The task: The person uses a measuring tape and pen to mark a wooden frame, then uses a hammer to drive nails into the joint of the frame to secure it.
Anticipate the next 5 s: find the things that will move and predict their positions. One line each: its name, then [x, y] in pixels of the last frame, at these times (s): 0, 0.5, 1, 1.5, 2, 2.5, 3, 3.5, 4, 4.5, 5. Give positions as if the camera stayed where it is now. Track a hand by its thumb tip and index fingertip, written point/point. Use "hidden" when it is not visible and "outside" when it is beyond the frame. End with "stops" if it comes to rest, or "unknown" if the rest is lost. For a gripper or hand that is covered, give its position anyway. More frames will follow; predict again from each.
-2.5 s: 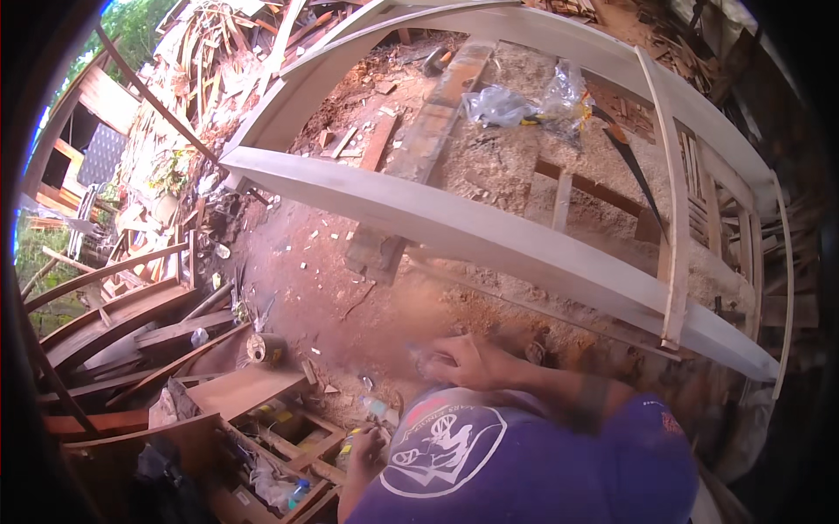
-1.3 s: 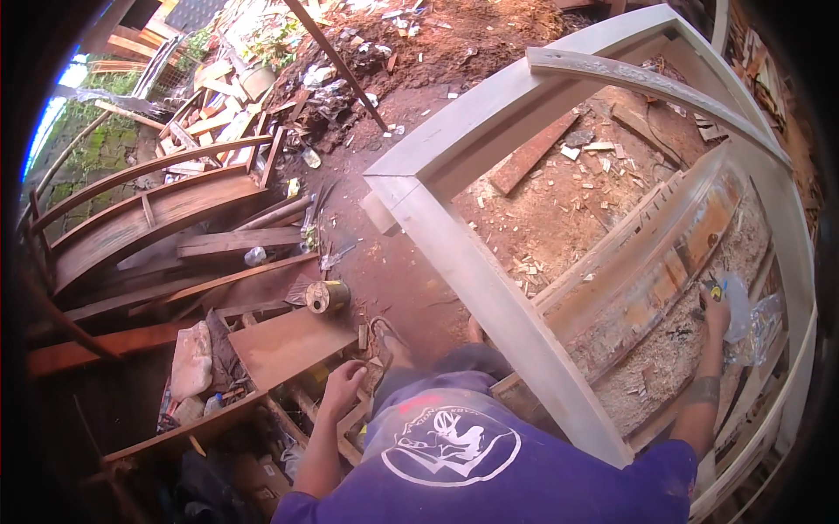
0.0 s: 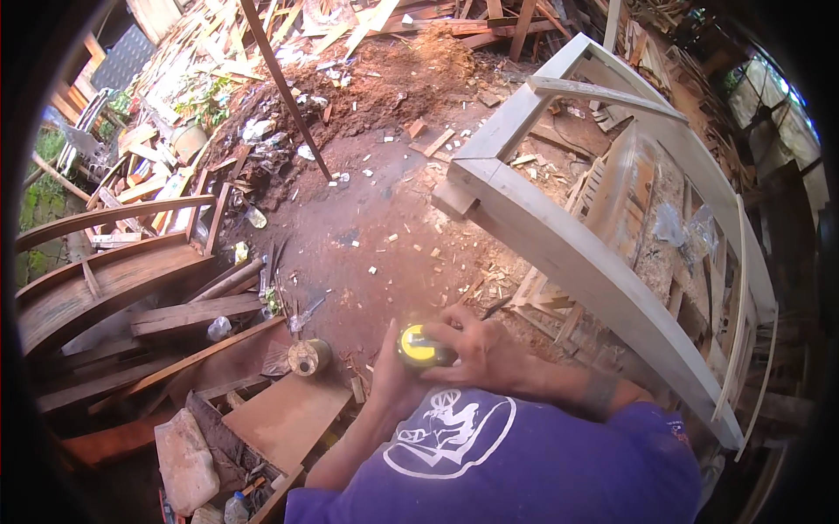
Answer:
yellow and black tape measure: [422, 346] [418, 367] [438, 363] [330, 354] [427, 229] [450, 178] [423, 208] [429, 270] [437, 277] [433, 263] [455, 152]
blue-capped ballpoint pen: [493, 309] [478, 340] [453, 316] [724, 171] [625, 126] [619, 100] [581, 77] [587, 73] [591, 75] [591, 73] [668, 142]
left hand: [397, 325]/[439, 327] [427, 374]/[417, 360] [439, 361]/[441, 328] [316, 371]/[310, 367] [388, 285]/[375, 297] [437, 233]/[427, 250] [457, 218]/[447, 232] [463, 211]/[453, 225] stops
right hand: [434, 377]/[431, 333] [431, 349]/[442, 349] [453, 354]/[464, 350] [710, 153]/[709, 159] [626, 115]/[616, 121] [607, 85]/[603, 85] [569, 74]/[568, 76] [572, 63]/[577, 68] [573, 60]/[578, 65] [576, 64]/[580, 69] [663, 129]/[658, 129]

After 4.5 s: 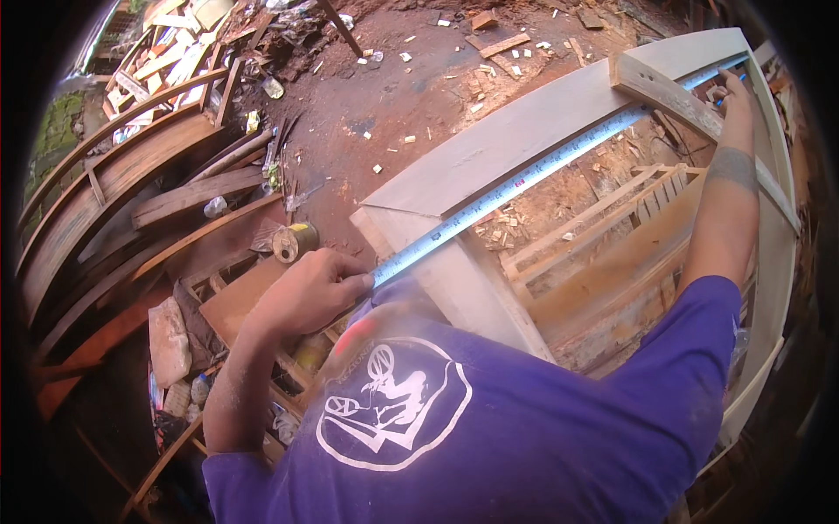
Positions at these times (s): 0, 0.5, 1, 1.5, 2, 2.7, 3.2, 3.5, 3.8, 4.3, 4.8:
yellow and black tape measure: [357, 278] [332, 230] [357, 275] [403, 255] [364, 272] [365, 269] [391, 276] [395, 278] [397, 279] [397, 279] [388, 281]
blue-capped ballpoint pen: [732, 86] [764, 253] [760, 108] [745, 95] [774, 286] hidden [479, 227] [482, 216] [454, 150] [459, 210] [477, 215]
left hand: [368, 287]/[355, 291] [373, 281]/[368, 280] [374, 278]/[367, 292] [378, 266]/[376, 268] [381, 275]/[377, 282] [382, 266]/[377, 266] [394, 279]/[392, 273] [397, 283]/[395, 279] [398, 284]/[393, 280] [398, 284]/[393, 279] [398, 288]/[391, 286]
right hand: [718, 60]/[719, 69] [771, 235]/[766, 227] [755, 92]/[749, 87] [744, 79]/[739, 81] [781, 268]/[781, 258] [753, 61]/[746, 66] [475, 211]/[464, 207] [453, 226]/[457, 219] [408, 185]/[447, 177] [463, 235]/[470, 241] [482, 243]/[460, 257]

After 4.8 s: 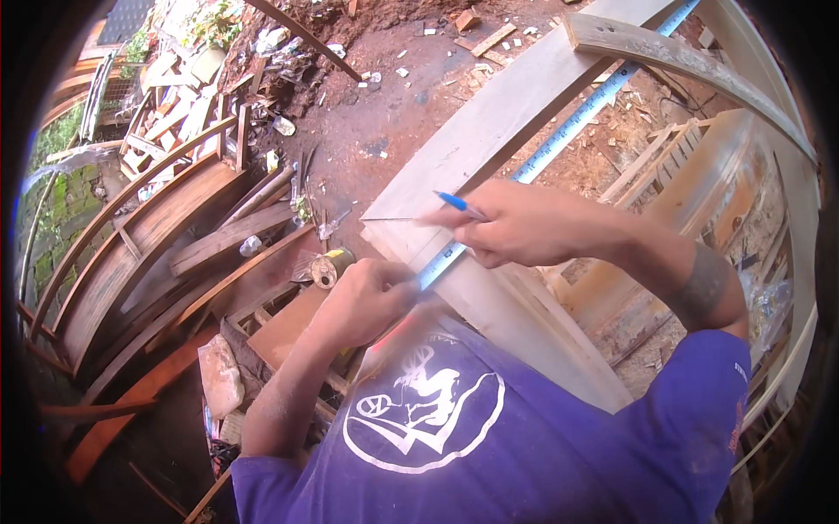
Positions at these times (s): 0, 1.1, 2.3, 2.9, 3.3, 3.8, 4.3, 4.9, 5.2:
yellow and black tape measure: [401, 286] [349, 256] [352, 243] [354, 248] [396, 289] [409, 283] [419, 281] [394, 276] [340, 355]
blue-capped ballpoint pen: [464, 207] [697, 18] [696, 22] [694, 21] [703, 25] [707, 24] [709, 25] [728, 41] [796, 152]
left hand: [410, 291]/[407, 290] [399, 273]/[397, 272] [397, 279]/[393, 283] [388, 285]/[387, 287] [396, 280]/[395, 282] [391, 277]/[397, 276] [399, 277]/[400, 273] [396, 278]/[398, 274] [353, 363]/[352, 359]
right hand: [473, 232]/[458, 251] outside/[684, 2] outside/[683, 2] outside outside outside outside [725, 19]/[719, 17] unknown

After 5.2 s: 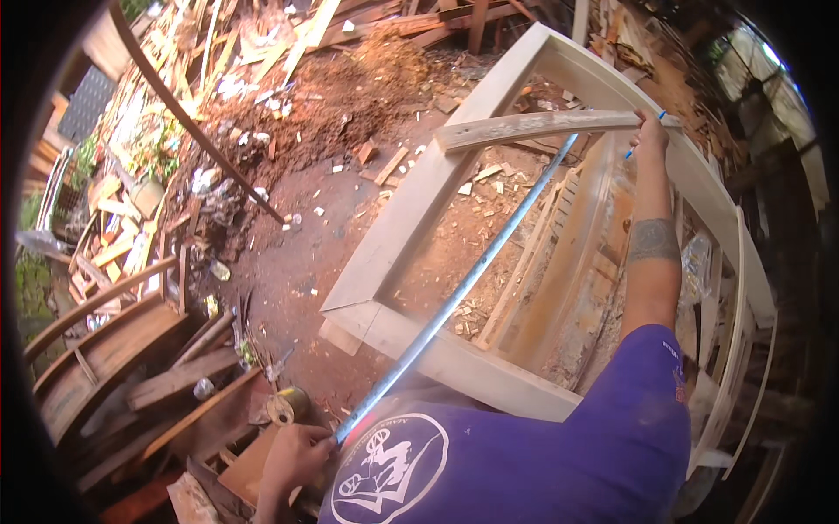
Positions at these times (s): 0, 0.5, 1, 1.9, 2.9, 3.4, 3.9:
yellow and black tape measure: [319, 439] [343, 505] outside outside outside outside [659, 520]
blue-capped ballpoint pen: [645, 135] [731, 357] [697, 439] [763, 388] [725, 425] [702, 444] [700, 449]
long thin wooden slat: [741, 321] [741, 321] [741, 321] [741, 321] [711, 367] [703, 375] [702, 373]
left hand: [332, 442]/[330, 443] [358, 520]/[352, 512] outside/[478, 522] outside outside outside [662, 518]/[659, 518]
right hand: [642, 109]/[635, 110] [743, 335]/[736, 333] [706, 423]/[693, 426] [771, 375]/[767, 383] [698, 450]/[700, 448] stops

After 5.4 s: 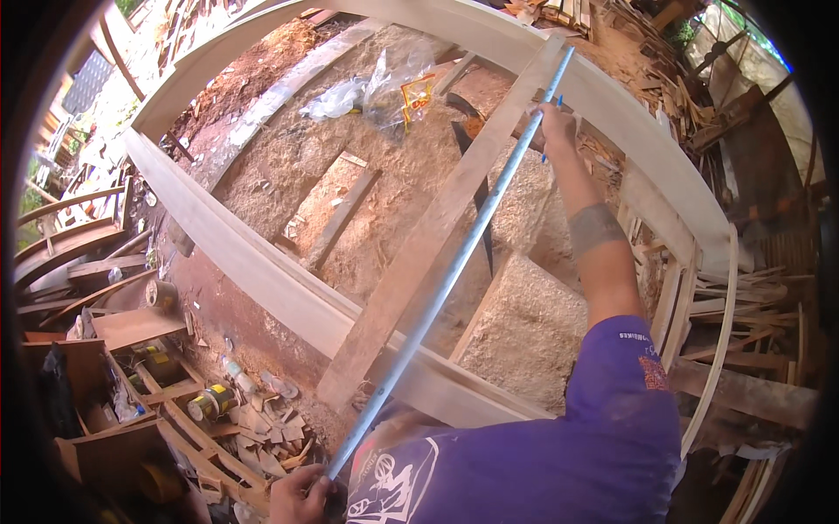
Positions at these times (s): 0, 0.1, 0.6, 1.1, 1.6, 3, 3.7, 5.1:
yellow and black tape measure: [319, 482] [317, 477] [316, 463] [321, 458] [315, 448] [324, 448] stops
blue-capped ballpoint pen: [552, 128] [549, 132] [547, 127] [547, 123] [560, 124] [395, 317] [403, 304] [405, 307]
left hand: [319, 480]/[321, 473] [318, 474]/[321, 469] [323, 461]/[325, 462] [330, 457]/[327, 455] [323, 453]/[323, 456] [328, 447]/[328, 447] stops
right hand: [539, 106]/[539, 116] [539, 108]/[539, 119] [537, 100]/[534, 110] [535, 102]/[532, 109] [550, 82]/[526, 86] [355, 344]/[358, 329] [368, 333]/[395, 322] [369, 332]/[395, 325]

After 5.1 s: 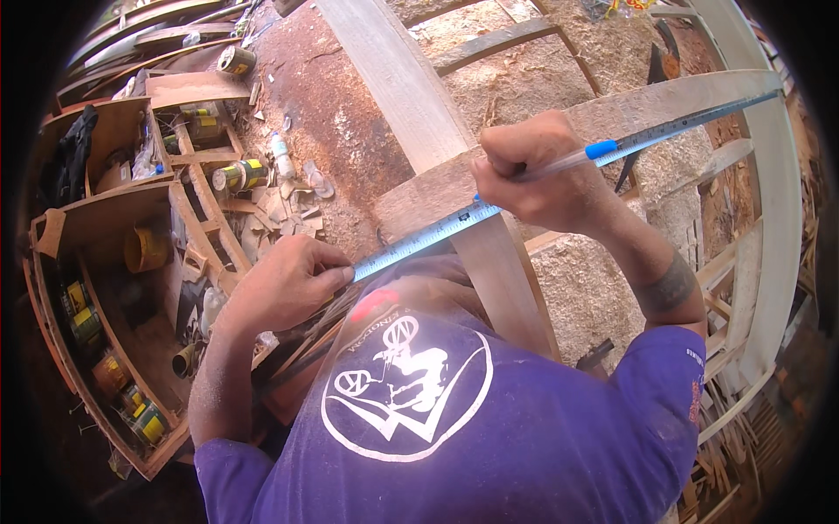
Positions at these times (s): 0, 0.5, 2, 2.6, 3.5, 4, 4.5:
yellow and black tape measure: [338, 275] [323, 276] [476, 493] [475, 520] outside outside [520, 519]
blue-capped ballpoint pen: [553, 168] [602, 172] [630, 504] [685, 472] [736, 406] [740, 404] [737, 417]
left hand: [344, 277]/[343, 272] [334, 280]/[328, 273] [483, 493]/[476, 487] [479, 521]/[477, 516] [519, 523]/[517, 519] stops
right hand: [487, 169]/[528, 180] [531, 120]/[522, 142] [641, 495]/[633, 487] [689, 468]/[681, 460] [730, 400]/[726, 398] [733, 396]/[729, 396] [744, 427]/[743, 417]

